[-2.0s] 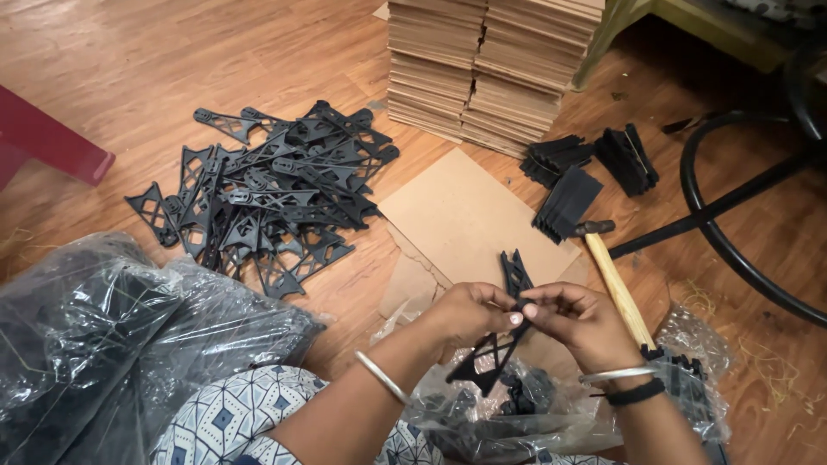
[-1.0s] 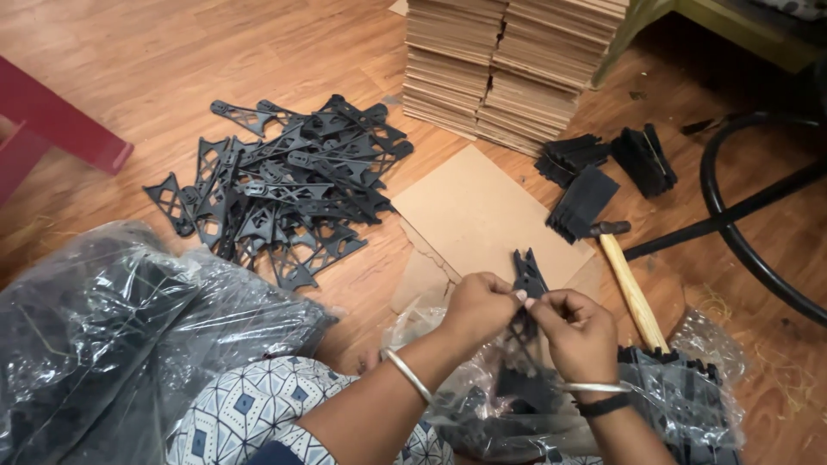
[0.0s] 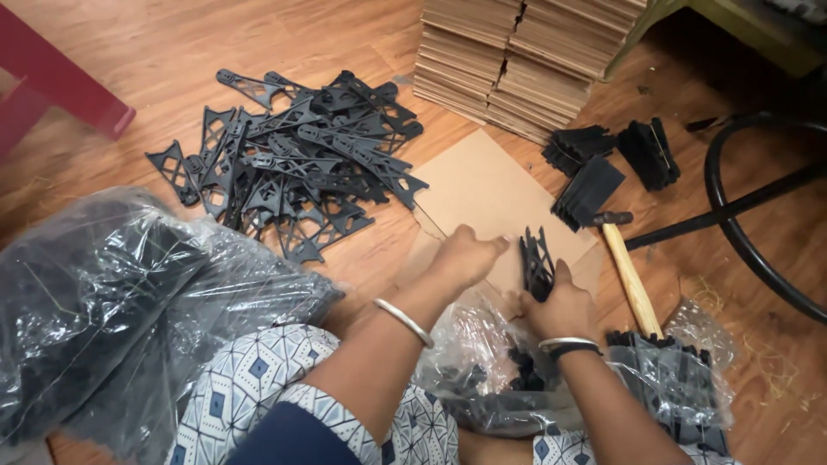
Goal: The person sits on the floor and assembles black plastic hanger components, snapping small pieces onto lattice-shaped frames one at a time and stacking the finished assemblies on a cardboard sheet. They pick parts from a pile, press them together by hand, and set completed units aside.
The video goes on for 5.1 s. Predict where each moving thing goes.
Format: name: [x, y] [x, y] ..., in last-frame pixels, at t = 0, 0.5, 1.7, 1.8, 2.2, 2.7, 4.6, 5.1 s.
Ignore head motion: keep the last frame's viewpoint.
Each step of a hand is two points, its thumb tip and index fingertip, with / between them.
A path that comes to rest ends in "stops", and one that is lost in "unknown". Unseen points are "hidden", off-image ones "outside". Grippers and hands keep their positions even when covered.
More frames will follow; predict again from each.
black lattice plastic frame: [531, 262] [485, 256] [517, 329] [514, 330] [505, 321] [518, 312] hidden hidden
small black plastic clip: hidden hidden [555, 282] [559, 285] [545, 284] [546, 263] hidden hidden
left hand: [509, 234]/[469, 235] [486, 206]/[493, 206] [557, 297]/[565, 301] [554, 285]/[559, 294] [541, 294]/[536, 287] [539, 273]/[535, 274] unknown
right hand: [517, 296]/[559, 265] [521, 360]/[521, 343] [569, 279]/[555, 268] [569, 278]/[555, 268] [557, 287]/[547, 275] [550, 283]/[545, 281] [585, 316]/[625, 313] [615, 334]/[653, 329]

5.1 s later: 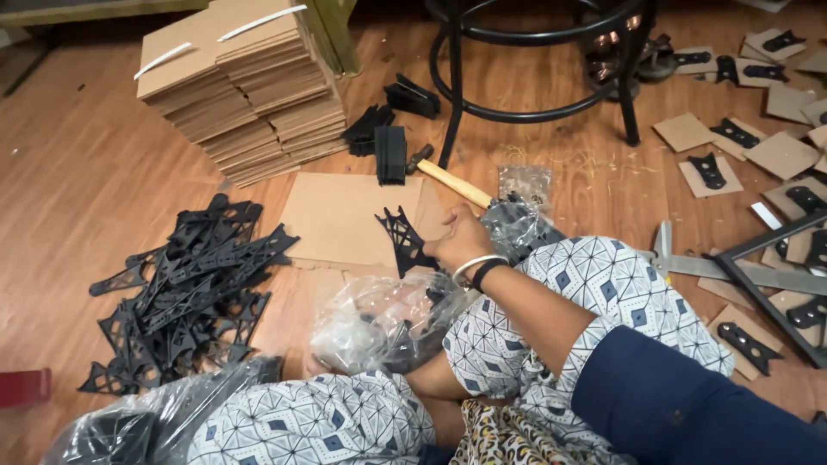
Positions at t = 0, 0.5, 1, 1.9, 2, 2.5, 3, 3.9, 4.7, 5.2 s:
black lattice plastic frame: hidden hidden [389, 281] [365, 286] [375, 285] [391, 286] [394, 298] [393, 293] [401, 299] [401, 299]
small black plastic clip: hidden hidden hidden [386, 244] [371, 237] [371, 222] [372, 207] [373, 246] [382, 255] [382, 259]
right hand: [430, 248]/[451, 224] [432, 252]/[448, 226] [400, 281]/[408, 244] [382, 244]/[395, 250] [374, 225]/[382, 233] [380, 213]/[378, 214] [392, 195]/[383, 196] [379, 237]/[368, 232] [383, 244]/[377, 240] [385, 256]/[377, 252]

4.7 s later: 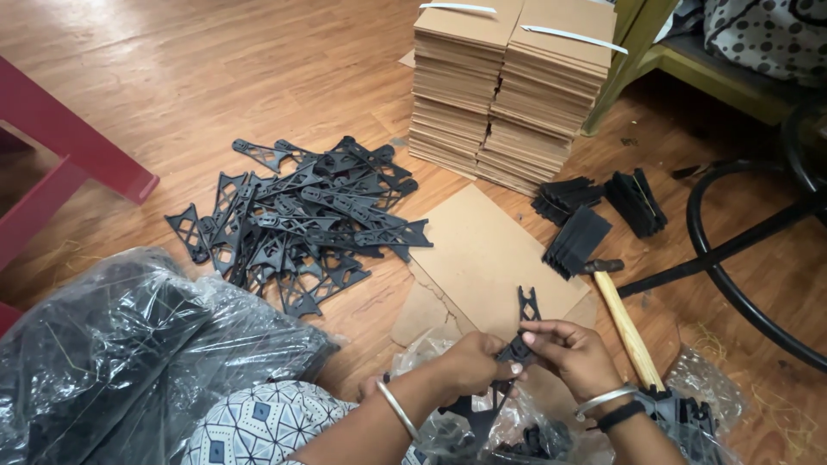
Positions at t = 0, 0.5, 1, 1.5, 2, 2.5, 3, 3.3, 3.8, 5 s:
black lattice plastic frame: [491, 390] [491, 390] [489, 378] [492, 378] [399, 242] [402, 235] stops
black lattice plastic frame: [530, 313] [530, 313] [530, 313] [530, 313] [530, 325] [452, 300] [457, 313] [474, 349] [494, 373] [491, 374]
small black plastic clip: [519, 346] [520, 353] [514, 352] [511, 330] hidden hidden hidden hidden hidden hidden
small black plastic clip: hidden hidden hidden hidden hidden hidden hidden [544, 361] [531, 330] [521, 343]
left hand: [518, 369]/[522, 369] [514, 353]/[513, 355] [514, 351]/[506, 348] [502, 335]/[498, 336] [378, 239]/[388, 252] [447, 277]/[453, 271] [459, 283]/[466, 266] [491, 314]/[498, 295] [519, 350]/[526, 338] [517, 340]/[511, 341]
right hand: [532, 339]/[525, 327] [527, 354]/[519, 341] [521, 346]/[518, 334] [510, 344]/[514, 351] [514, 350]/[549, 334] [474, 386]/[474, 363] [489, 436]/[479, 413] [544, 370]/[550, 357] [546, 332]/[539, 318] [527, 329]/[531, 332]

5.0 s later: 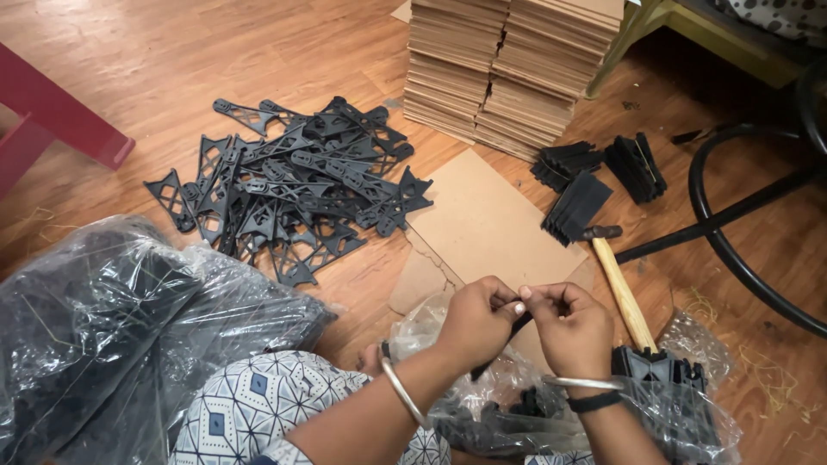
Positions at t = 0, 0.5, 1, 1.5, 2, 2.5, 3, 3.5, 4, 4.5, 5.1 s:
black lattice plastic frame: [498, 338] [491, 338] [257, 125] stops
bundle of black lattice frames: [576, 207] [576, 207] [563, 190] [550, 208] [501, 281] [498, 280] [502, 275] [513, 296] [544, 305] [549, 288] [550, 286]
yellow rubber band: hidden hidden hidden hidden hidden hidden [500, 279] [515, 298] [530, 286] [545, 275] [551, 275]
small black plastic clip: [523, 307] [512, 287] hidden hidden hidden hidden hidden hidden hidden hidden hidden
left hand: [520, 304]/[513, 306] [502, 291]/[498, 294] [360, 175]/[375, 199] [439, 209]/[436, 204] [472, 274]/[477, 276] [479, 264]/[480, 260] [499, 313]/[480, 276] [503, 311]/[493, 288] [541, 329]/[564, 260] [531, 296]/[548, 263] [535, 296]/[540, 261]
right hand: [530, 293]/[532, 296] [515, 301]/[514, 303] [545, 227]/[579, 232] [564, 218]/[576, 232] [530, 285]/[516, 278] [506, 274]/[509, 265] [522, 260]/[526, 254] [532, 311]/[527, 296] [568, 286]/[558, 293] [594, 281]/[583, 293] [604, 294]/[591, 317]

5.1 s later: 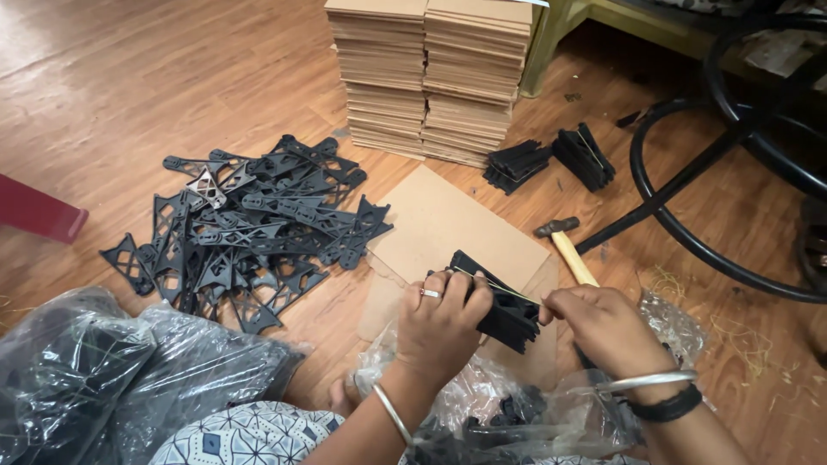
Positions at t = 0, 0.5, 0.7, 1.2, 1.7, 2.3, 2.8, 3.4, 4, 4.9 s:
bundle of black lattice frames: [492, 304] [505, 306] [515, 318] [519, 317] [518, 303] [429, 257] [457, 295] [480, 314] [484, 280] [475, 285]
yellow rubber band: [503, 288] [531, 287] [570, 308] [545, 299] [554, 312] [563, 325] hidden hidden hidden hidden
left hand: [485, 314]/[483, 280] [491, 321]/[488, 280] [499, 335]/[493, 298] [495, 332]/[517, 287] [525, 341]/[508, 274] [436, 249]/[414, 230] [467, 279]/[461, 282] [473, 287]/[502, 308] [488, 263]/[478, 264] [377, 246]/[424, 281]
right hand: [554, 299]/[547, 324] [593, 269]/[589, 290] [598, 262]/[588, 292] [560, 282]/[548, 288] [594, 249]/[578, 283] [583, 276]/[571, 289] [511, 307]/[548, 257] [471, 324]/[486, 285] [491, 275]/[505, 251] [470, 440]/[464, 427]

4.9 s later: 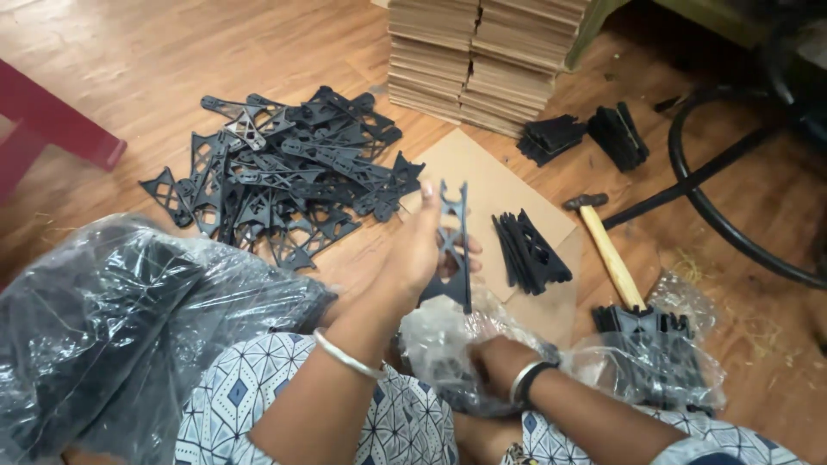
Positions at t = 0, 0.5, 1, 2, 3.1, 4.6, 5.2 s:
black lattice plastic frame: [450, 248] [478, 291] [480, 308] [477, 318] [476, 303] hidden hidden
small black plastic clip: hidden [530, 248] [507, 255] [506, 268] [498, 252] hidden hidden
left hand: [426, 189]/[464, 227] [492, 244]/[499, 259] [494, 258]/[500, 273] [500, 270]/[503, 273] [490, 258]/[482, 254] [450, 213]/[457, 204] [454, 210]/[465, 216]
right hand: [484, 380]/[480, 369] [544, 247]/[546, 245] [519, 251]/[512, 241] [512, 269]/[500, 256] [505, 264]/[504, 272] [489, 353]/[486, 343] [475, 380]/[472, 365]

